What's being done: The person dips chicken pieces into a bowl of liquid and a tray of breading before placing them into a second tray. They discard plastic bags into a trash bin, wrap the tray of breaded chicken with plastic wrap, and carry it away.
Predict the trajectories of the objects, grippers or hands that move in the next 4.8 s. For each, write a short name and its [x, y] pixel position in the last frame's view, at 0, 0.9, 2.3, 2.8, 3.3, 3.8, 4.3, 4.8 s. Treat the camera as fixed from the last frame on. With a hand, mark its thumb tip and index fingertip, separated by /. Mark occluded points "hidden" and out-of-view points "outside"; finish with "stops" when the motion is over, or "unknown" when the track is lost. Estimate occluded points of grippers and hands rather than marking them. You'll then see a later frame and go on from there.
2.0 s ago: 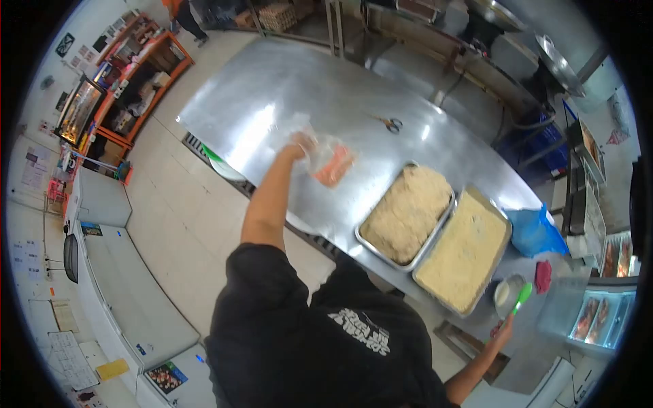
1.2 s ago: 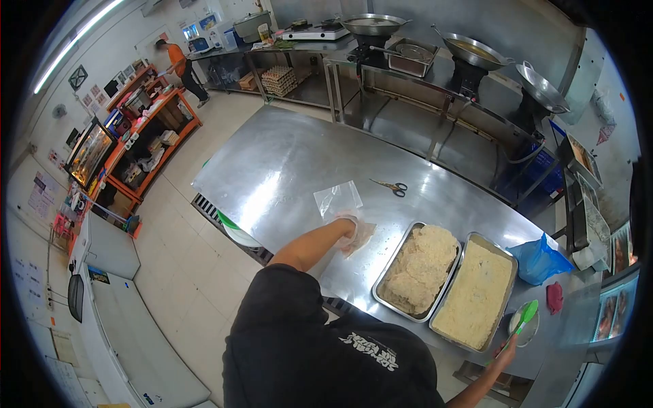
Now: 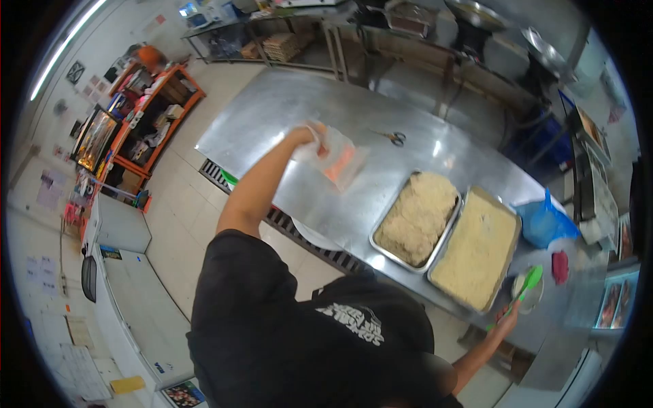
raw chicken piece: [319, 139] [487, 209] [547, 285] [549, 288] [542, 278] [526, 294] [525, 293] [545, 292]
green tongs: [522, 293] [537, 287] [565, 291] [561, 286] [560, 296] [548, 300] [541, 294] [550, 302]
left hand: [319, 156]/[317, 148] [480, 201]/[482, 199] [548, 283]/[546, 279] [553, 282]/[550, 280] [543, 280]/[544, 275] [523, 290]/[523, 285] [440, 269]/[437, 266] [378, 334]/[377, 336]
right hand: [520, 301]/[512, 303] [533, 296]/[521, 300] [551, 301]/[551, 300] [544, 298]/[547, 299] [553, 306]/[550, 304] [549, 310]/[548, 310] [546, 299]/[545, 304] [550, 316]/[554, 312]

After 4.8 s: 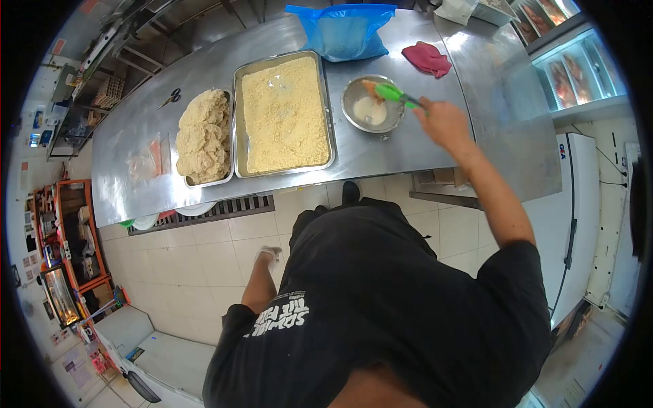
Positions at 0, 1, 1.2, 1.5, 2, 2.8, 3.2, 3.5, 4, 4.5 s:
raw chicken piece: [372, 92] [363, 110] [366, 109] [370, 91] [367, 107] [362, 117] [366, 113] [359, 112] [362, 97] [359, 119]
green tongs: [400, 97] [397, 95] [397, 98] [403, 80] [388, 124] [394, 104] [384, 125] [386, 108] [392, 93] [382, 118]
left hand: [277, 248]/[281, 249] [286, 259]/[286, 258] [285, 252]/[283, 252] [286, 229]/[286, 230] [295, 231]/[293, 231] [282, 190]/[286, 193] [286, 187]/[291, 189] [276, 179]/[282, 180] [278, 172]/[283, 175] [277, 172]/[282, 176]
right hand: [417, 112]/[424, 104] [407, 97]/[423, 101] [405, 99]/[419, 100] [423, 86]/[429, 86] [402, 126]/[403, 126] [407, 113]/[414, 108] [402, 130]/[399, 123] [408, 117]/[414, 112] [411, 106]/[419, 97] [398, 125]/[404, 125]

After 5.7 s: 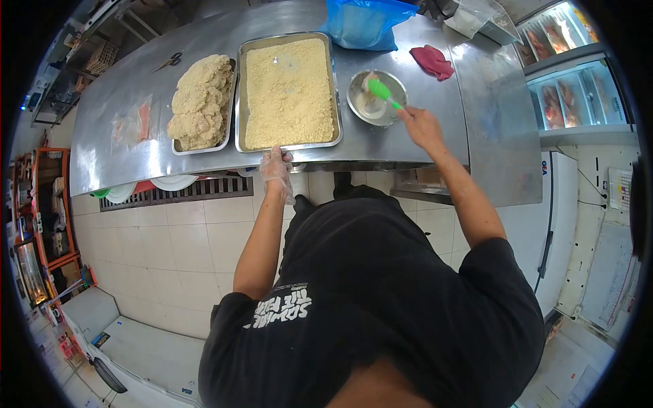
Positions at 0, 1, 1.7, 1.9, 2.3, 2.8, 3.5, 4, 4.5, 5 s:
raw chicken piece: [370, 90] [380, 88] [378, 84] [354, 75] [301, 98] stops
green tongs: [390, 99] [409, 86] [408, 79] [391, 65] [323, 65] [317, 78] [379, 85] [387, 106] [387, 102] [392, 102]
left hand: [277, 146]/[282, 149] [280, 145]/[283, 152] [284, 144]/[288, 152] [286, 147]/[291, 156] [271, 138]/[268, 145] [287, 138]/[261, 119] [274, 102]/[269, 82] [311, 130]/[313, 99] [320, 89]/[308, 61] [322, 67]/[303, 53]
right hand: [400, 112]/[405, 112] [432, 91]/[437, 90] [431, 82]/[436, 82] [421, 66]/[426, 65] [336, 69]/[346, 64] [331, 88]/[337, 89] [390, 100]/[391, 100] [390, 124]/[389, 126] [392, 119]/[391, 118] [396, 115]/[402, 113]

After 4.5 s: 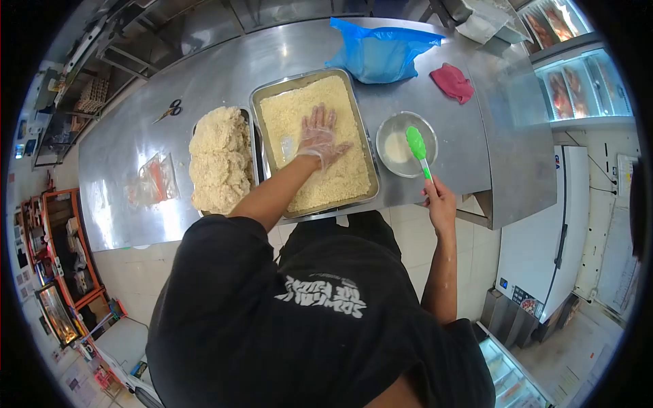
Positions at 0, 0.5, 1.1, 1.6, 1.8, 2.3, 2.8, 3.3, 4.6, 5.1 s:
green tongs: [421, 158] [422, 151] [421, 145] [424, 141] [422, 142] [420, 141] [419, 143] [412, 148] [412, 146] [421, 148]
left hand: [348, 141]/[330, 109] [345, 112]/[321, 96] [343, 110]/[321, 92] [363, 147]/[345, 117] [360, 142]/[342, 114] [286, 137]/[285, 114] [341, 166]/[339, 141] [345, 139]/[327, 111] [352, 133]/[334, 105] [317, 133]/[314, 125]
right hand: [428, 180]/[425, 174] [429, 167]/[433, 161] [427, 158]/[432, 151] [429, 155]/[436, 151] [426, 157]/[434, 152] [424, 157]/[432, 152] [423, 161]/[434, 152] [423, 166]/[435, 151] [422, 165]/[431, 142] [409, 176]/[418, 157]

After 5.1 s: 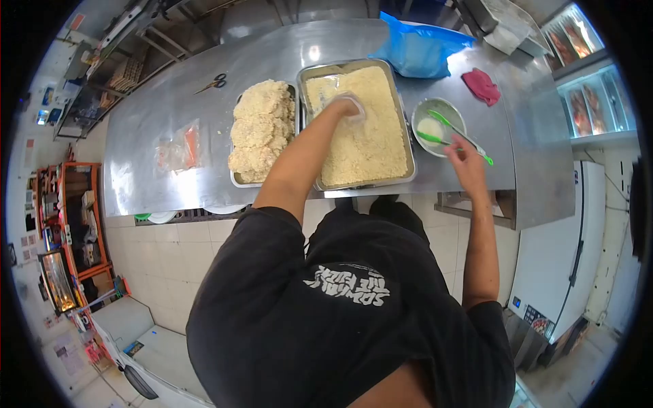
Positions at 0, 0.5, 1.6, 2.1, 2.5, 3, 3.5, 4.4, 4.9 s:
raw chicken piece: hidden [364, 126] [263, 77] [268, 88] [271, 89] [256, 92] [263, 92] [263, 92] hidden
clear plastic bags with orange label: [181, 149] [181, 149] [181, 149] [181, 149] [181, 149] [181, 149] [181, 149] [163, 165] [98, 219]
left hand: [358, 116]/[355, 110] [379, 133]/[361, 120] [257, 75]/[255, 79] [250, 92]/[242, 89] [267, 81]/[252, 84] [282, 76]/[278, 65] [370, 127]/[369, 125] [148, 169]/[147, 155] [106, 231]/[105, 224]
right hand: [445, 154]/[453, 138] [412, 174]/[410, 175] [410, 170]/[407, 171] [410, 168]/[406, 173] [413, 169]/[408, 172] [413, 164]/[408, 165] [415, 181]/[412, 183] [192, 206]/[203, 197] [100, 225]/[103, 221]

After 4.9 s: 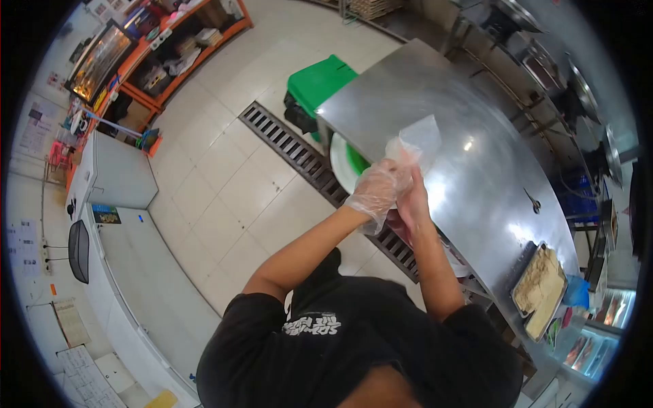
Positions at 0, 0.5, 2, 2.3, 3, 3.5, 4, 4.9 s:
clear plastic bags with orange label: [410, 151] [310, 55] [329, 95] [324, 89] [308, 87] [308, 87] [325, 80] [321, 86]
green trash bin lid: [320, 85] [320, 85] [350, 42] [346, 49] [333, 77] [339, 73] [339, 71] [342, 65]
black trash bag: [298, 114] [298, 114] [298, 114] [298, 114] [293, 114] [307, 100] [305, 100] [306, 107]
left hand: [401, 179]/[398, 165] [282, 90]/[278, 93] [334, 19]/[338, 26] [326, 43]/[327, 47] [318, 75]/[321, 78] [331, 62]/[334, 63] [329, 57]/[335, 55] [320, 59]/[322, 61]
right hand: [413, 168]/[402, 157] [313, 67]/[315, 64] [325, 96]/[330, 96] [319, 91]/[321, 92] [332, 109]/[338, 113] [358, 95]/[360, 101] [330, 78]/[340, 77] [324, 87]/[333, 87]

